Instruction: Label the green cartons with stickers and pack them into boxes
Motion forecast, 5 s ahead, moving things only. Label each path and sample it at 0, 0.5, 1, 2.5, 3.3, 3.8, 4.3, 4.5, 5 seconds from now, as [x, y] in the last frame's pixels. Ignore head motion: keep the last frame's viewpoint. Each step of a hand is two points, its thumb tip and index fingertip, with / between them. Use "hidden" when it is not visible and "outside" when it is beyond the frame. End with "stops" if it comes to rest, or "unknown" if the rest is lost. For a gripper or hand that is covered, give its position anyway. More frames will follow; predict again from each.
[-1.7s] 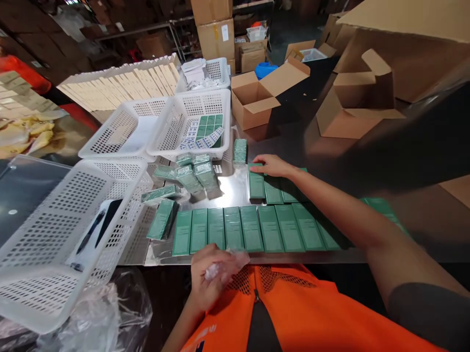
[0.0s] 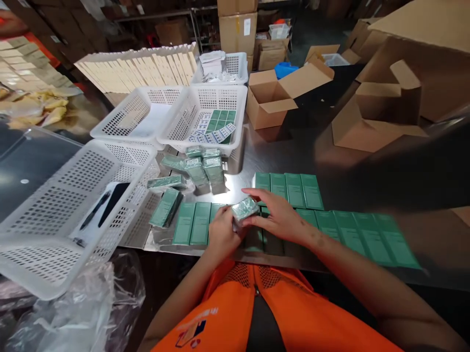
green carton: [245, 210] [243, 208] [249, 166] [246, 187] stops
green carton: [214, 174] [214, 174] [214, 174] [229, 222] [233, 224] [247, 218] [334, 185] [329, 191] [330, 192]
crumpled clear plastic wrap: [236, 226] [230, 222] [230, 252] [212, 231] [220, 236] [225, 239] [220, 244] [211, 248] [213, 265]
left hand: [245, 225]/[241, 211] [246, 225]/[235, 202] [240, 241]/[236, 247] [218, 215]/[210, 201] [228, 237]/[228, 210] [225, 239]/[230, 239] [226, 245]/[223, 260] [219, 242]/[219, 255] [226, 267]/[232, 267]
right hand: [242, 224]/[240, 193] [242, 220]/[237, 196] [247, 157]/[248, 150] [234, 224]/[235, 216] [226, 238]/[227, 223] [245, 220]/[241, 199] [328, 163]/[328, 172] [315, 180]/[317, 178] [213, 163]/[202, 144]

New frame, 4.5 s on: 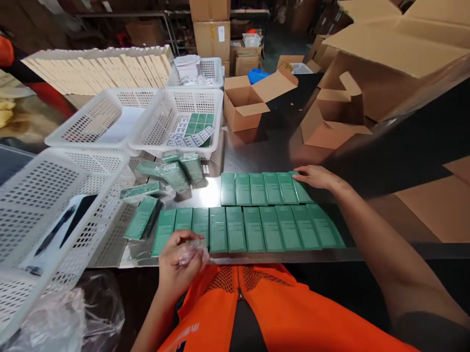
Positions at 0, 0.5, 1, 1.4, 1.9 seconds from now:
green carton: [192, 167] [193, 166] [204, 197] [220, 221] [231, 223]
crumpled clear plastic wrap: [192, 253] [194, 271] [195, 244] [210, 238] [221, 237]
left hand: [202, 246]/[202, 260] [207, 270]/[214, 270] [189, 221]/[188, 210] [226, 229]/[217, 213] [234, 235]/[231, 211]
right hand: [290, 177]/[292, 175] [193, 166]/[180, 147] [218, 202]/[217, 186] [231, 238]/[233, 201] [232, 231]/[228, 206]

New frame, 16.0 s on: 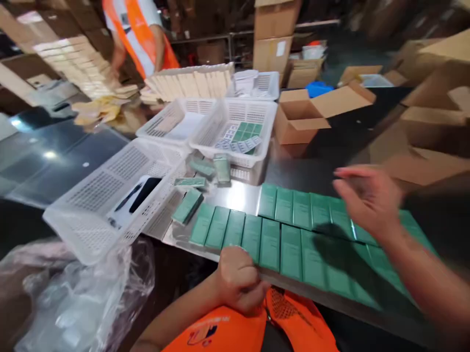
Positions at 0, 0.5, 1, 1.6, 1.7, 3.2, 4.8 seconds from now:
green carton: [222, 169] [215, 176] [242, 201] [268, 234] [265, 234] [274, 232] [404, 236]
crumpled clear plastic wrap: hidden hidden [218, 243] [249, 240] [248, 241] [248, 248] hidden
left hand: [262, 280]/[252, 293] [202, 280]/[203, 296] [228, 231]/[217, 205] [261, 247]/[259, 227] [261, 248]/[260, 224] [254, 249]/[252, 245] unknown
right hand: [340, 182]/[341, 174] [206, 174]/[202, 178] [241, 213]/[242, 197] [266, 248]/[266, 215] [266, 243]/[265, 217] [291, 244]/[287, 223] [400, 214]/[398, 219]

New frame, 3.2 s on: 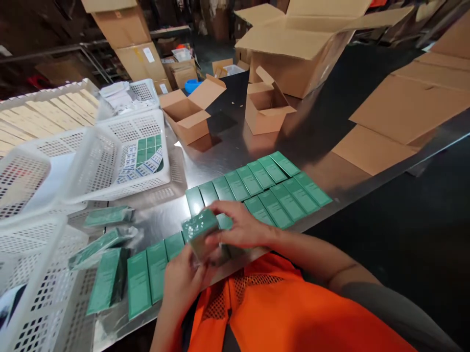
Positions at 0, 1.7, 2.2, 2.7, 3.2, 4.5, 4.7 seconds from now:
green carton: [201, 233] [285, 165] [287, 166] hidden hidden [282, 164] [282, 164]
green carton: [107, 280] [107, 280] [107, 280] [107, 280] [104, 287] [208, 232] [212, 231]
crumpled clear plastic wrap: [197, 260] hidden hidden [152, 317] outside hidden hidden
right hand: [201, 242]/[198, 221] [277, 154]/[278, 157] [277, 153]/[280, 157] [209, 172]/[203, 161] [116, 268]/[93, 284] [218, 246]/[205, 213] [218, 244]/[209, 222]

